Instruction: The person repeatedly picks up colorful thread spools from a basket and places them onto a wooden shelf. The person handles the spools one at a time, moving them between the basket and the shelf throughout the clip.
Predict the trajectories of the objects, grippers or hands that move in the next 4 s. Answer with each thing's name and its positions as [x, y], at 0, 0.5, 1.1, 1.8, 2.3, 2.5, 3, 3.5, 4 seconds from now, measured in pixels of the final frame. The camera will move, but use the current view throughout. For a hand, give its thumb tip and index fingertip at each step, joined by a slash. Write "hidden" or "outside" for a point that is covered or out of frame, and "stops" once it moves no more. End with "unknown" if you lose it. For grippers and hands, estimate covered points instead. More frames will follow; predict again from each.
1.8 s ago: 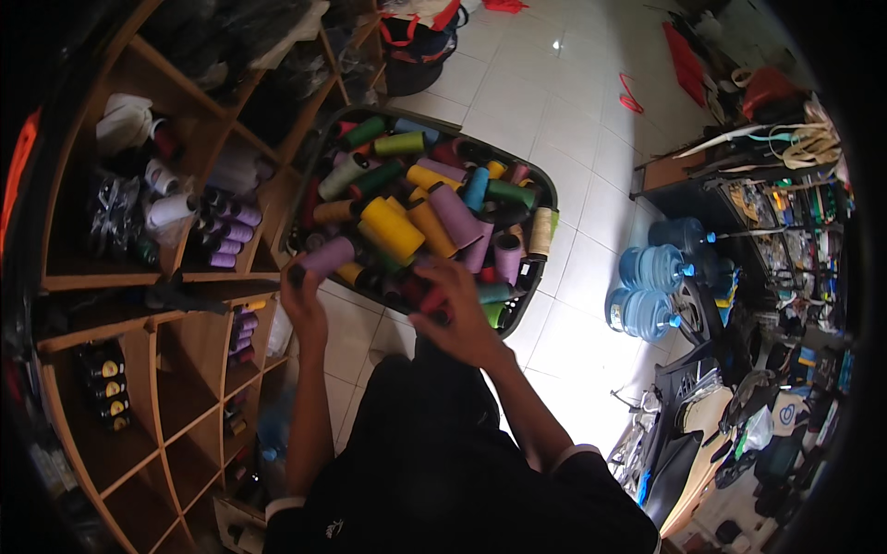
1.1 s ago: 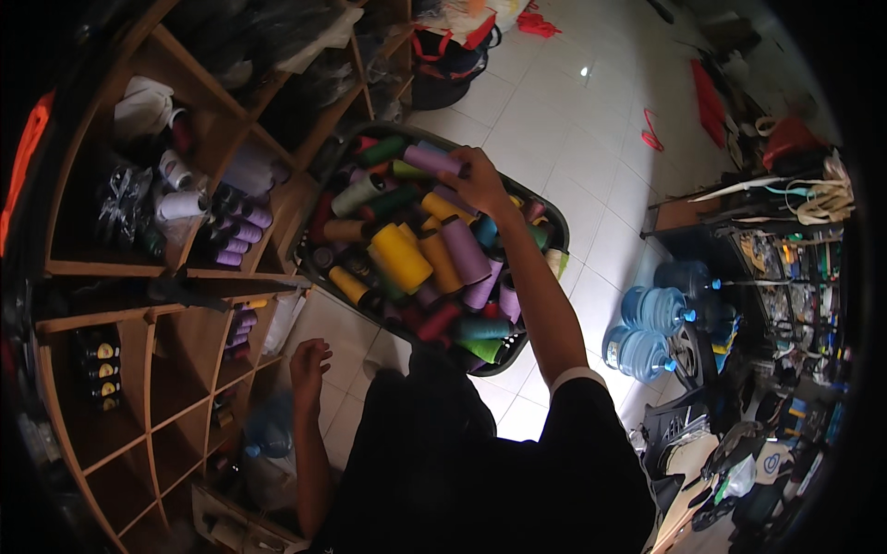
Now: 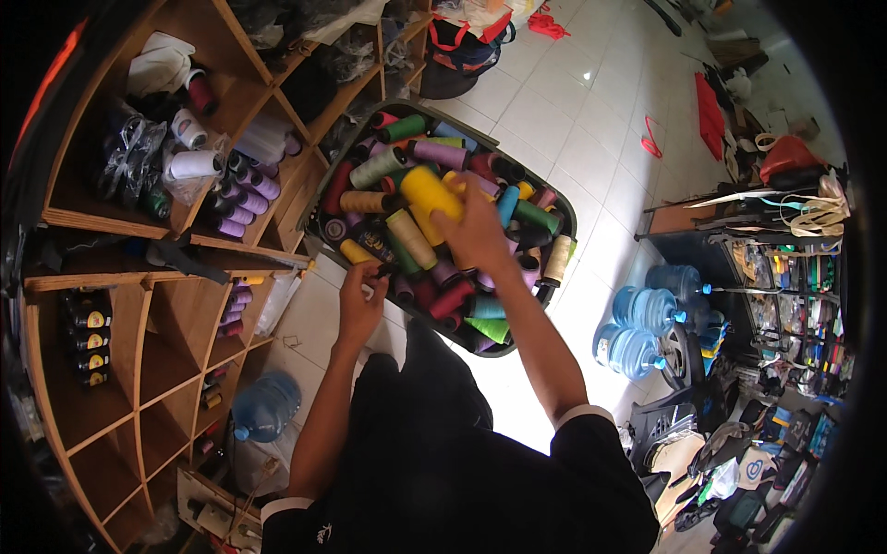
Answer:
large yellow thread spool: [431, 195] [438, 167] stops
teal thread spool: [488, 307] [488, 307] [488, 307] [544, 289] [497, 148] [493, 164] [504, 166] stops
light purple thread spool: [528, 274] [528, 274] [528, 274] [528, 274] [528, 274] [528, 274] [528, 274] [526, 297] [480, 316]
left hand: [385, 281]/[378, 267] [350, 299]/[347, 295] [392, 272]/[370, 227] [359, 303]/[352, 288] [336, 319]/[329, 311] [325, 330]/[319, 325] [361, 304]/[357, 296] [494, 301]/[495, 291] [432, 301]/[439, 301]
right hand: [435, 215]/[453, 182] [437, 179]/[459, 146] [508, 331]/[519, 322] [533, 290]/[552, 273] [490, 154]/[504, 143] [484, 162]/[498, 156] [555, 263]/[561, 258] [515, 294]/[529, 279] [466, 344]/[487, 339]

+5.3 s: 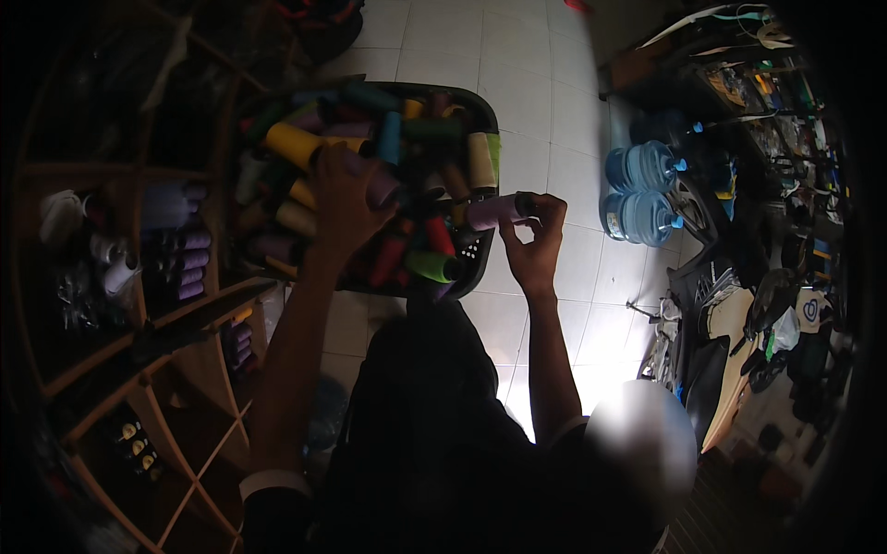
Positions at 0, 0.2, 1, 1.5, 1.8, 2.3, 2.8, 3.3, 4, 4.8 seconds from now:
light purple thread spool: [498, 211] [470, 217] [437, 217] [431, 218] [442, 211] [433, 211] [375, 99] [368, 109] stops
large mauve thread spool: [370, 177] [367, 172] [262, 243] [255, 239] stops
left hand: [391, 203]/[380, 158] [394, 199]/[373, 155] [286, 239]/[248, 228] [284, 236]/[243, 231] [260, 256]/[231, 257] [384, 231]/[363, 193] [347, 252]/[326, 234] [288, 304]/[272, 300] [400, 258]/[399, 229] [411, 253]/[417, 243]
right hand: [504, 216]/[530, 197] [469, 219]/[476, 192] [436, 229]/[434, 202] [426, 222]/[423, 198] [442, 205]/[442, 183] [434, 212]/[431, 183] [399, 121]/[414, 107] [394, 120]/[392, 96] [441, 229]/[451, 210] [458, 242]/[469, 223]

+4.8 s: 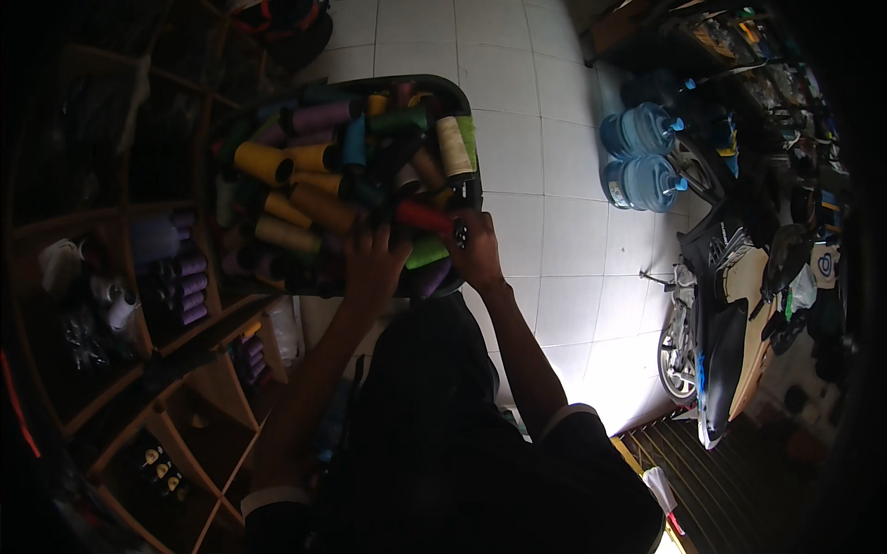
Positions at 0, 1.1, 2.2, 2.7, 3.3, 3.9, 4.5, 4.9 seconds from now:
orange thread spool: hidden [412, 246] [408, 213] stops
crimson thread spool: hidden [376, 263] [245, 192] [236, 206] stops
plastic-wrapped black spool with white label: hidden hidden hidden hidden hidden hidden [346, 290] [242, 403]
left hand: [397, 255]/[402, 243] [381, 273]/[358, 255] [259, 197]/[237, 197] [253, 241]/[229, 242] [393, 289]/[351, 246] [395, 286]/[352, 242] [370, 337]/[314, 287] [266, 418]/[236, 403]
right hand: [445, 236]/[453, 214] [428, 248]/[429, 233] [429, 218]/[430, 192] [382, 270]/[386, 247] [382, 246]/[390, 227] [372, 254]/[379, 232] [362, 292]/[363, 233] [256, 424]/[222, 382]

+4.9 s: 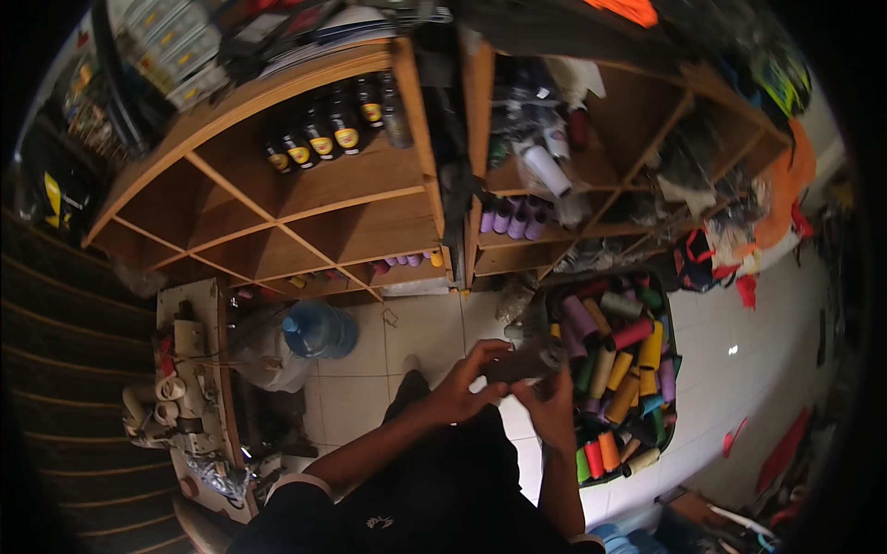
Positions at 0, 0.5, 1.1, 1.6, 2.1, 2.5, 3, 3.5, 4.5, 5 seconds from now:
plastic-wrapped black spool with white label: [523, 363] [368, 162] [370, 131] [372, 127] [371, 132] [368, 135] [385, 141] [405, 140] stops
left hand: [506, 387]/[511, 349] [376, 199]/[366, 172] [366, 161]/[374, 142] [376, 156]/[376, 136] [377, 157]/[375, 138] [374, 157]/[373, 141] [385, 174]/[382, 148] [400, 165]/[402, 151] [319, 230]/[314, 238] [338, 281]/[323, 289]
right hand: [511, 384]/[539, 340] [369, 189]/[398, 161] [382, 154]/[399, 133] [383, 148]/[396, 130] [375, 150]/[398, 132] [373, 152]/[397, 133] [390, 163]/[417, 146] [405, 159]/[435, 153] [353, 153]/[372, 127] [355, 241]/[361, 238]

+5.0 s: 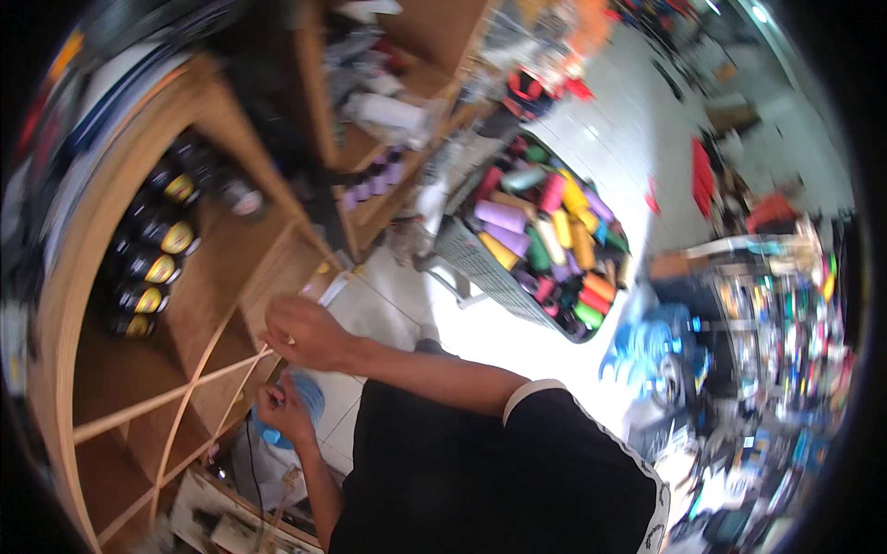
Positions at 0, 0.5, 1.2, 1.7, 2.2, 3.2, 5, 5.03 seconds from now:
plastic-wrapped black spool with white label: [236, 193] [236, 193] [236, 193] [236, 193] [236, 193] [236, 193] [195, 215] [197, 216]
ochre brown thread spool: [582, 245] [582, 245] [582, 245] [583, 249] [584, 300] [567, 304] stops
plastic-wrapped maroon spool with yellow label: hidden hidden hidden hidden hidden [644, 228] [243, 429] [243, 429]
left hand: [285, 375]/[283, 395] [386, 345]/[382, 339] [475, 277]/[467, 265] [431, 299]/[430, 294] [399, 316]/[400, 312] [422, 315]/[419, 313] [284, 414]/[243, 415] [285, 414]/[244, 416]
right hand: [274, 333]/[278, 325] [538, 325]/[544, 318] [502, 294]/[504, 280] [571, 271]/[590, 260] [574, 311]/[590, 298] [638, 232]/[650, 236] [206, 228]/[214, 196] [208, 229]/[214, 197]

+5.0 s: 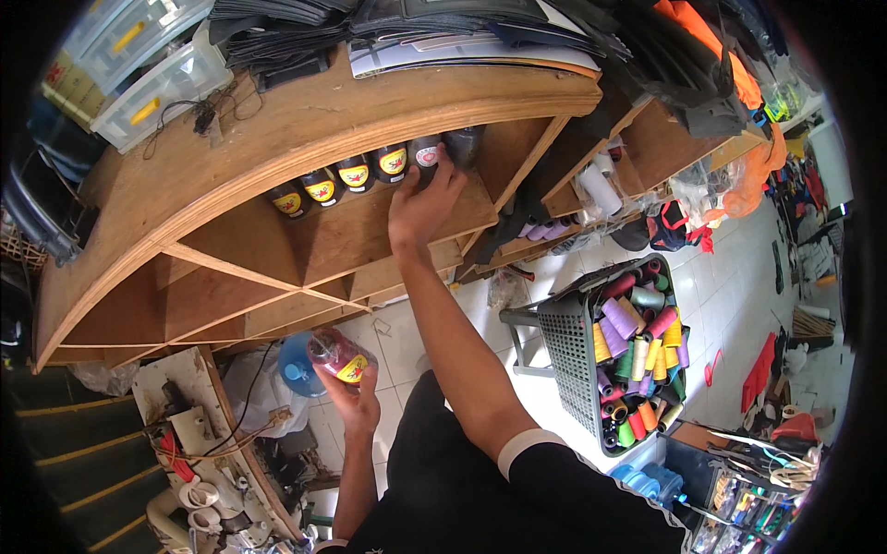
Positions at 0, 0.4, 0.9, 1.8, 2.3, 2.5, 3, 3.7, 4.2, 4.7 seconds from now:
plastic-wrapped maroon spool with yellow label: [341, 357] [337, 320] [331, 281] [332, 282] [288, 213] [287, 214] [288, 217] [281, 214] stops
left hand: [368, 366]/[322, 343] [363, 333]/[323, 313] [358, 298]/[321, 272] [358, 298]/[326, 271] [340, 302]/[301, 266] [343, 299]/[303, 251] [333, 299]/[304, 250] [356, 329]/[393, 304] [534, 395]/[538, 363] [511, 341]/[509, 338]
right hand: [413, 169]/[440, 149] [422, 162]/[432, 149] [350, 201]/[355, 193] [361, 227]/[369, 196] [285, 231]/[297, 187] [297, 233]/[308, 192] [327, 239]/[320, 222] [391, 358]/[374, 301] [607, 364]/[571, 356] [659, 373]/[661, 371]

